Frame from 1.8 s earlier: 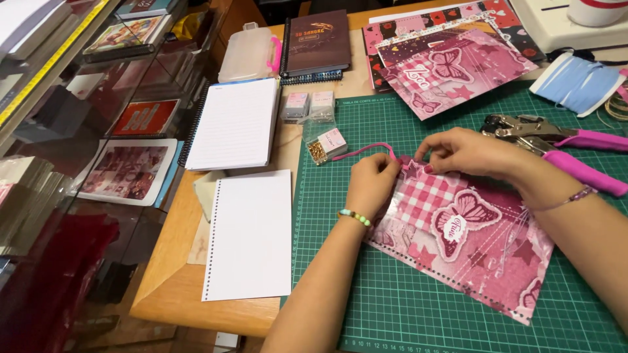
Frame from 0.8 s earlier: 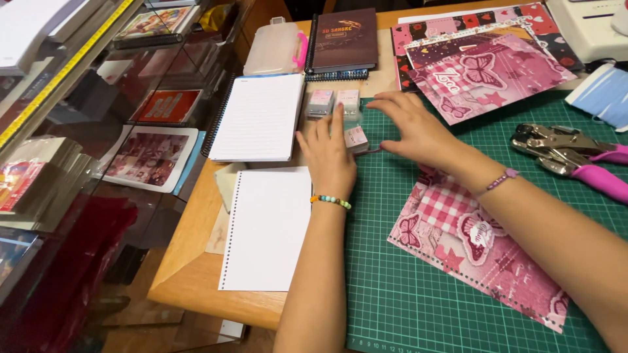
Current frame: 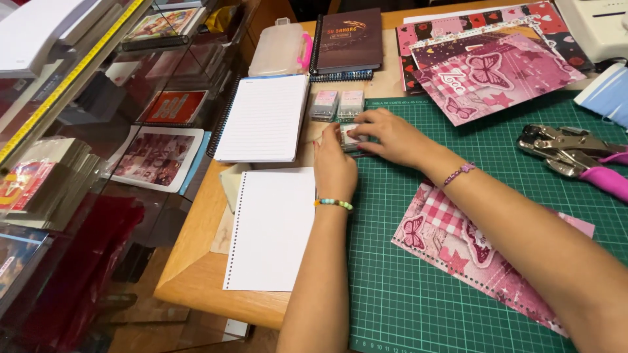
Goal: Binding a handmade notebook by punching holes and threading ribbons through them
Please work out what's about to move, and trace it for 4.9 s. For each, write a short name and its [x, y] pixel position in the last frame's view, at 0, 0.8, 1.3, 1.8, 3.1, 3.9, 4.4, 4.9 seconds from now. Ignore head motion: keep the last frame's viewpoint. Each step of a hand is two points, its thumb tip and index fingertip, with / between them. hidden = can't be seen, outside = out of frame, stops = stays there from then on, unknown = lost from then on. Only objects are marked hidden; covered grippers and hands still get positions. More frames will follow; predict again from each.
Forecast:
small clear box of gold eyelets: [349, 137] [314, 129] stops
small clear box of silver eyelets: [350, 104] [351, 103] [380, 126] [412, 141] [393, 153] [400, 143] [390, 133] [379, 120]
left hand: [337, 154]/[338, 123] [365, 141]/[337, 119] [356, 126]/[353, 113] [388, 136]/[397, 124] [366, 142]/[421, 144] [379, 130]/[417, 137] [373, 132]/[368, 124] [364, 134]/[366, 134]
right hand: [359, 144]/[356, 138] [353, 121]/[348, 90] [391, 148]/[375, 102] [426, 166]/[407, 130] [398, 163]/[395, 139] [400, 117]/[399, 112] [379, 92]/[375, 95] [357, 97]/[353, 100]

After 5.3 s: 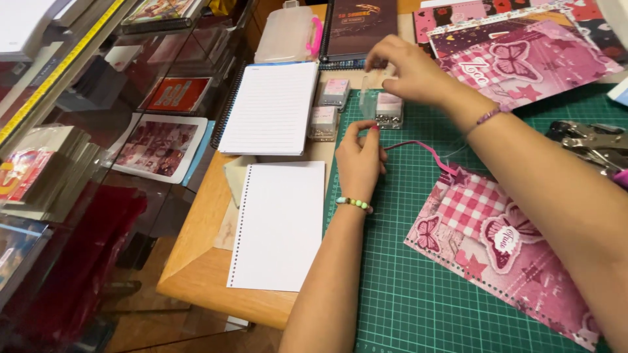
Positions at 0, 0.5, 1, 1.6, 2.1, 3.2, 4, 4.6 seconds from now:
pink butterfly and gingham notebook cover: [502, 251] [502, 251] [502, 251] [502, 251] [507, 246] [529, 250] [560, 191] [488, 64]
pink elastic ribbon: [420, 144] [420, 144] [420, 144] [420, 144] [420, 144] [420, 144] [459, 174] [498, 229]
small clear box of silver eyelets: [389, 110] [388, 112] [403, 111] stops
left hand: [374, 131]/[380, 129] [377, 133]/[385, 138] [379, 134]/[387, 139] [414, 158]/[412, 163] [436, 222]/[425, 197] [484, 291]/[509, 219] [493, 177]/[457, 119] [376, 139]/[386, 147]
right hand: [390, 81]/[367, 70] [392, 116]/[390, 119] [393, 113]/[390, 106] [443, 147]/[442, 140] [466, 177]/[458, 153] [502, 157]/[492, 142] [512, 168]/[484, 151] [514, 163]/[523, 170]

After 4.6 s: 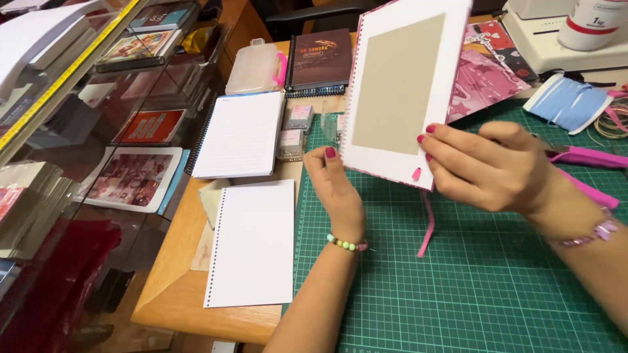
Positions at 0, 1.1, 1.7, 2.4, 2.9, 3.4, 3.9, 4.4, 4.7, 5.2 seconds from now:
pink butterfly and gingham notebook cover: [404, 88] [423, 79] [432, 77] [425, 73] [474, 104] [468, 61] [444, 74] [436, 73] [428, 85] [440, 86]
pink elastic ribbon: [430, 221] [400, 217] [404, 232] hidden hidden [399, 179] [400, 196] [392, 204] [383, 204] [390, 197]
left hand: [327, 154]/[339, 160] [420, 170]/[426, 170] [420, 173]/[420, 176] [398, 165]/[390, 182] [383, 151]/[387, 149] [361, 142]/[355, 129] [391, 153]/[384, 144] [387, 149]/[386, 159] [373, 150]/[371, 160] [374, 151]/[378, 142]
right hand: [428, 163]/[438, 169] [439, 117]/[442, 107] [450, 111]/[457, 112] [441, 109]/[428, 112] [428, 146]/[412, 137] [442, 133]/[441, 113] [423, 141]/[421, 114] [426, 137]/[424, 114] [469, 108]/[449, 90] [454, 107]/[453, 85]

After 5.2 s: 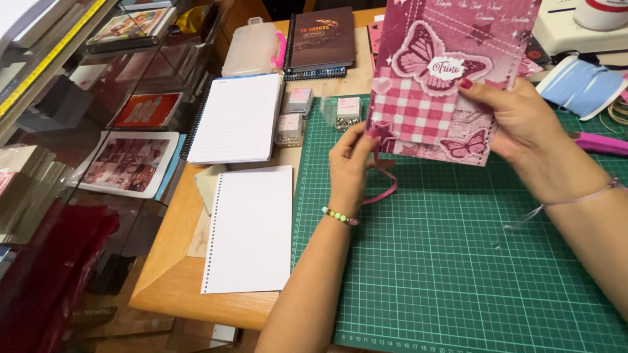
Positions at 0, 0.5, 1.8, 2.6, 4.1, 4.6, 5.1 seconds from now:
pink butterfly and gingham notebook cover: [446, 67] [451, 66] [351, 32] [372, 52] [475, 150] [476, 142] [472, 144]
pink elastic ribbon: [391, 184] [381, 192] [347, 185] [344, 188] [365, 209] [326, 215] [328, 215]
tiny silver eyelet: [394, 148] [394, 148] [394, 148] [401, 158] [404, 169] [416, 164] [420, 165]
left hand: [374, 137]/[379, 127] [383, 138]/[386, 141] [318, 126]/[322, 127] [326, 129]/[332, 129] [402, 170]/[407, 172] [411, 167]/[414, 175] [413, 166]/[418, 171]
right hand: [460, 90]/[460, 66] [465, 85]/[471, 59] [434, 111]/[437, 121] [404, 161]/[398, 151] [409, 166]/[408, 161] [420, 162]/[416, 156] [427, 161]/[425, 163]

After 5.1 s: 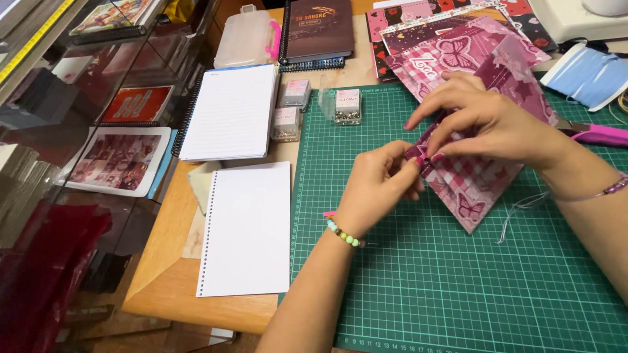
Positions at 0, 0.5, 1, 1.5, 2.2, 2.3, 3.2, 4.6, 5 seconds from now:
pink elastic ribbon: [330, 214] [331, 213] [334, 211] [334, 213] [339, 210] [339, 210] [344, 210] [380, 146] [373, 146]
left hand: [419, 161]/[424, 167] [421, 163]/[425, 170] [424, 170]/[424, 180] [425, 174]/[422, 184] [434, 170]/[432, 180] [434, 167]/[432, 175] [427, 161]/[425, 173] [398, 143]/[395, 144] [391, 140]/[392, 142]
right hand: [434, 156]/[432, 158] [433, 153]/[432, 159] [439, 163]/[429, 151] [440, 164]/[433, 157] [453, 163]/[440, 152] [451, 158]/[438, 149] [447, 154]/[441, 148] [428, 120]/[425, 109] [425, 122]/[420, 109]

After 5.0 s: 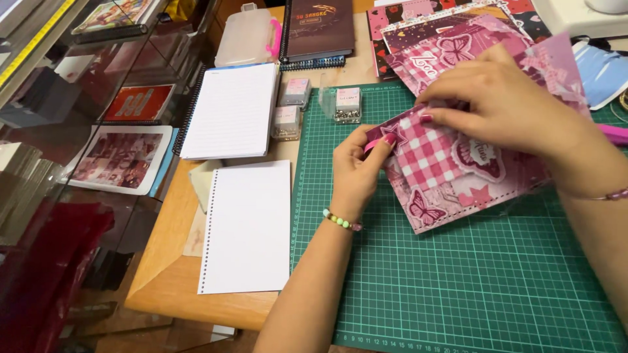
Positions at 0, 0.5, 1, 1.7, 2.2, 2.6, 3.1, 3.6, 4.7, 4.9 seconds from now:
pink butterfly and gingham notebook cover: [481, 142] [410, 63] [426, 72] [464, 55] [490, 45] [428, 46] [417, 46] [403, 101] [293, 83] [279, 89]
pink elastic ribbon: [373, 144] [322, 132] [345, 133] [376, 135] [374, 136] [374, 193] [379, 185] [403, 204] [406, 125] [381, 110]
pink-handled punch pliers: [610, 133] [610, 133] [610, 133] [610, 133] [610, 133] [610, 133] [610, 133] [610, 133] [548, 134] [499, 162]
left hand: [391, 138]/[392, 140] [334, 121]/[334, 120] [372, 127]/[375, 112] [378, 128]/[383, 135] [375, 130]/[371, 142] [388, 131]/[387, 132] [377, 131]/[378, 122] [385, 141]/[388, 136] [326, 119]/[331, 120] [323, 122]/[318, 117]
right hand: [425, 120]/[420, 108] [433, 83]/[429, 61] [454, 68]/[465, 38] [458, 61]/[470, 33] [459, 63]/[477, 43] [465, 55]/[473, 25] [458, 58]/[466, 30] [458, 82]/[451, 48] [508, 157]/[535, 125] [479, 183]/[454, 160]

